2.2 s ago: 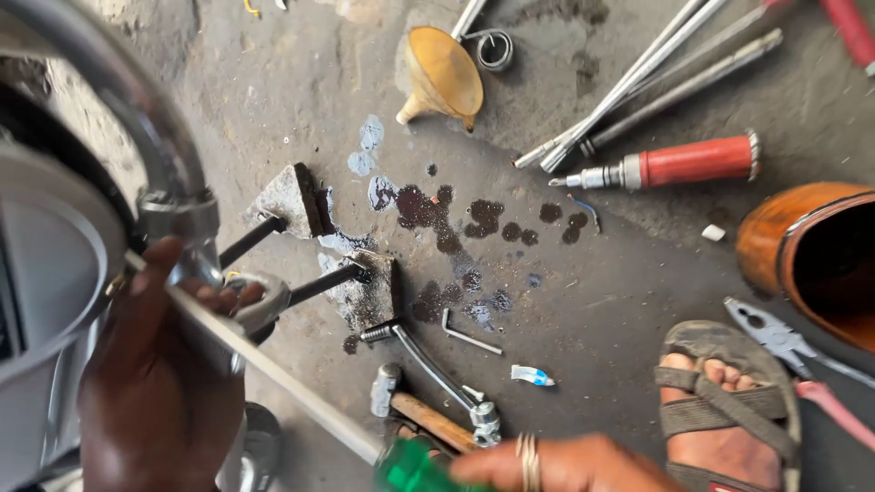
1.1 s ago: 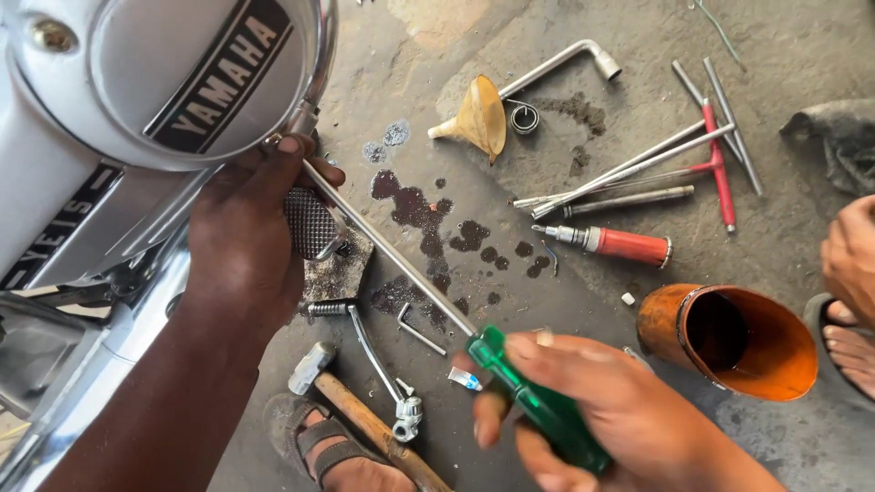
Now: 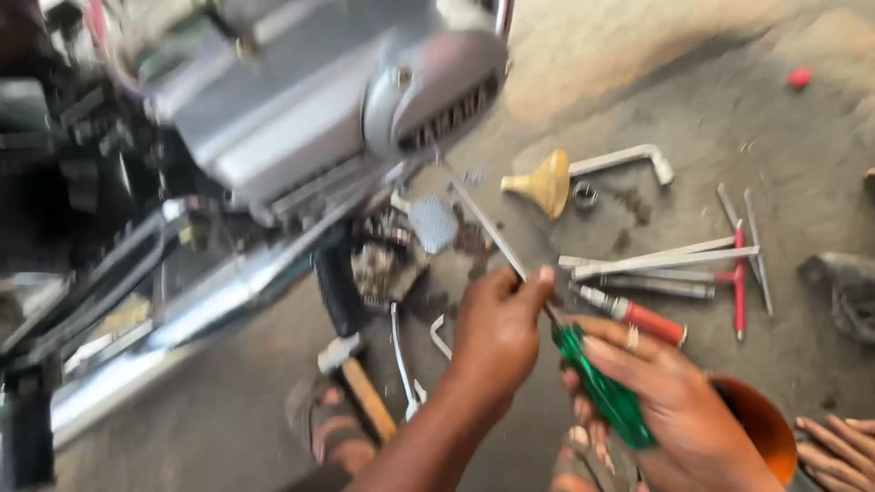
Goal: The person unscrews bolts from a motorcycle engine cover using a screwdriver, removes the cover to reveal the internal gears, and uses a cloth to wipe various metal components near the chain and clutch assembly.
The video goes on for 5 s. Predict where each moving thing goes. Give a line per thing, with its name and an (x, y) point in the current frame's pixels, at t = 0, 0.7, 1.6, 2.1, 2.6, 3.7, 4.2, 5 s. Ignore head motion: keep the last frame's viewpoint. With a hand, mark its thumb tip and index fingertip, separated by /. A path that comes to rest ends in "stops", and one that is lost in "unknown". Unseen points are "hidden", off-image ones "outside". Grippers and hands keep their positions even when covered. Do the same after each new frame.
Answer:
green-handled screwdriver: (544, 303) (559, 310) (556, 301) (541, 288) (549, 280) (548, 307) (571, 315) (588, 292)
left hand: (554, 274)/(554, 303) (569, 285)/(574, 322) (633, 347)/(602, 361) (626, 337)/(601, 353) (633, 325)/(621, 338) (625, 362)/(586, 351) (419, 167)/(413, 191) (420, 153)/(416, 172)
right hand: (612, 356)/(578, 386) (624, 380)/(581, 370) (618, 426)/(604, 393) (628, 387)/(615, 403) (615, 392)/(628, 360) (829, 293)/(802, 266) (812, 297)/(780, 276) (620, 359)/(637, 328)

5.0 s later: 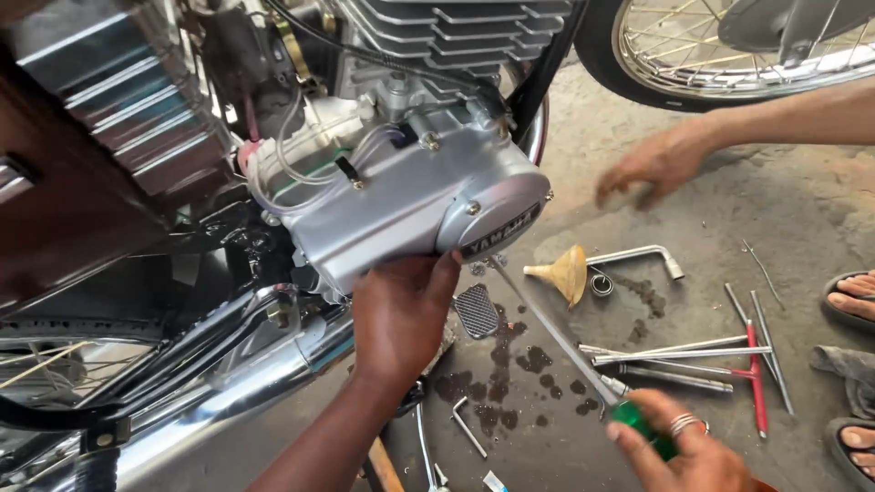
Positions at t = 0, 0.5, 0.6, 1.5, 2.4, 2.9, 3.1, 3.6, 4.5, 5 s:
green-handled screwdriver: (584, 366) (567, 387) (569, 383) (559, 378) (588, 380) (589, 371) (578, 381) (596, 375) (593, 367) (604, 379)
right hand: (613, 431)/(628, 402) (613, 423)/(580, 434) (599, 421)/(590, 420) (605, 424)/(579, 409) (626, 413)/(622, 399) (620, 417)/(620, 384) (613, 415)/(583, 413) (645, 417)/(617, 391) (627, 429)/(630, 403) (641, 427)/(637, 405)

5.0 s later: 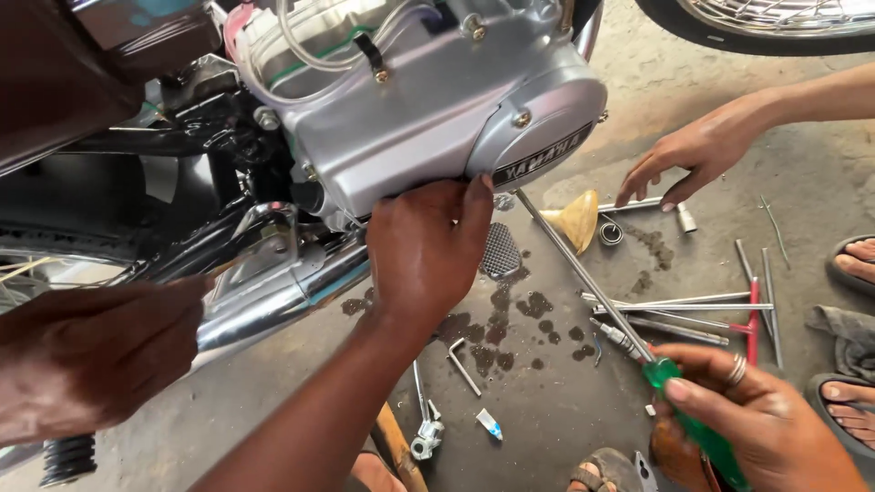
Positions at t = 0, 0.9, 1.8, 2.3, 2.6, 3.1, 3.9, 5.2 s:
green-handled screwdriver: (628, 333) (609, 340) (611, 328) (623, 329) (630, 327) (614, 332) (635, 333) (579, 371)
left hand: (487, 174)/(480, 201) (483, 173)/(473, 204) (492, 171)/(484, 197) (492, 171)/(482, 202) (487, 170)/(472, 193) (483, 170)/(471, 191) (481, 169)/(471, 195) (500, 216)/(483, 223)
right hand: (665, 385)/(660, 363) (638, 397)/(638, 365) (641, 399)/(645, 367) (657, 400)/(653, 362) (677, 401)/(668, 373) (640, 389)/(639, 379) (671, 384)/(672, 354) (686, 239)/(635, 227)

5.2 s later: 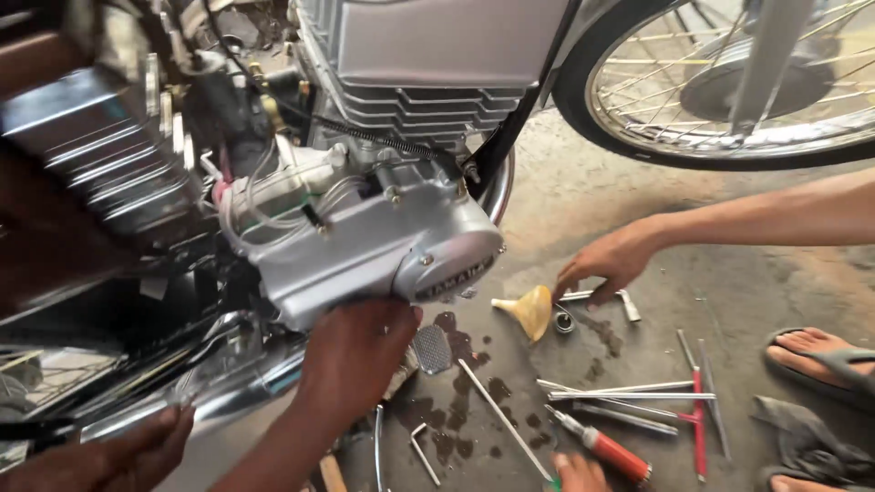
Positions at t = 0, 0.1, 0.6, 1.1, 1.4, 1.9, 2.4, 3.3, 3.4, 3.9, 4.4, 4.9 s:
silver Yamaha engine cover: (376, 257) (376, 257) (321, 258) (344, 267) (343, 269) (355, 266) (356, 265) (354, 269) (351, 265) (353, 271) (367, 272) (365, 285)
left hand: (415, 321)/(409, 321) (404, 311)/(400, 315) (375, 316)/(373, 316) (280, 356)/(291, 334) (292, 359)/(282, 334) (319, 347)/(316, 338) (309, 336)/(270, 308) (309, 339)/(267, 314) (311, 342)/(265, 320) (314, 346)/(283, 319) (324, 347)/(282, 313) (306, 371)/(265, 333)
right hand: (591, 315)/(553, 304) (566, 312)/(541, 290) (376, 177)/(397, 175) (403, 170)/(424, 184) (399, 174)/(423, 187) (405, 176)/(422, 187) (419, 181)/(435, 191) (416, 185)/(446, 191) (415, 186)/(451, 192) (412, 188)/(453, 191) (425, 190)/(457, 197) (427, 189)/(467, 200)

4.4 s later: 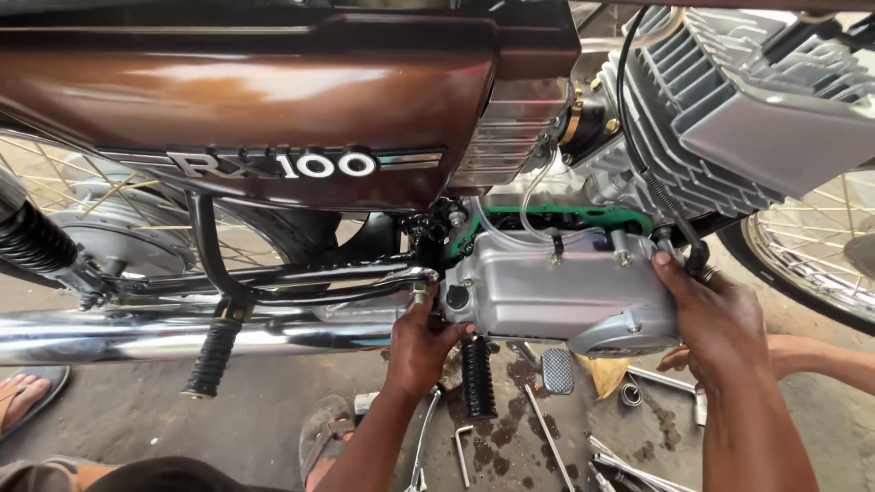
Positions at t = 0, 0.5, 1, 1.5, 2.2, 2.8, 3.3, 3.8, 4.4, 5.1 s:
silver Yamaha engine cover: (563, 294) (572, 306) (589, 317) (720, 304) (731, 297) (710, 309) (691, 297) (672, 292) (675, 296) (693, 299)
left hand: (469, 329)/(438, 281) (463, 344)/(434, 293) (473, 393)/(425, 338) (613, 428)/(582, 411) (652, 410)/(627, 389) (624, 395)/(599, 379) (627, 390)/(590, 359) (638, 420)/(581, 375) (462, 291)/(466, 303) (466, 280)/(468, 296)
right hand: (657, 257)/(660, 270) (668, 259)/(670, 278) (683, 239)/(685, 262) (747, 191)/(794, 200) (728, 194)/(793, 194) (722, 219)/(795, 229) (720, 214)/(782, 230) (730, 227)/(782, 253) (762, 234)/(777, 254) (735, 316)/(757, 311)

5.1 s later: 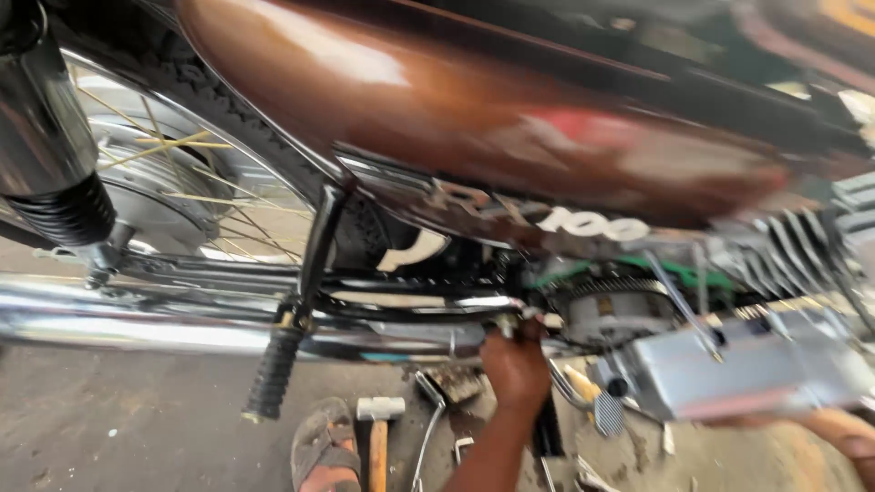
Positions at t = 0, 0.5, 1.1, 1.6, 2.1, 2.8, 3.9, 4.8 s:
left hand: (538, 320)/(533, 335) (514, 335)/(527, 334) (524, 323)/(533, 328) (522, 320)/(532, 314) (510, 327)/(513, 330) (528, 322)/(531, 328) (524, 319)/(529, 325) (517, 316)/(522, 317)
right hand: (758, 382)/(770, 379) outside/(769, 472) outside/(745, 472) (685, 476)/(665, 461) (536, 338)/(541, 336) (529, 330)/(539, 338) (537, 330)/(532, 348) (526, 332)/(525, 345)

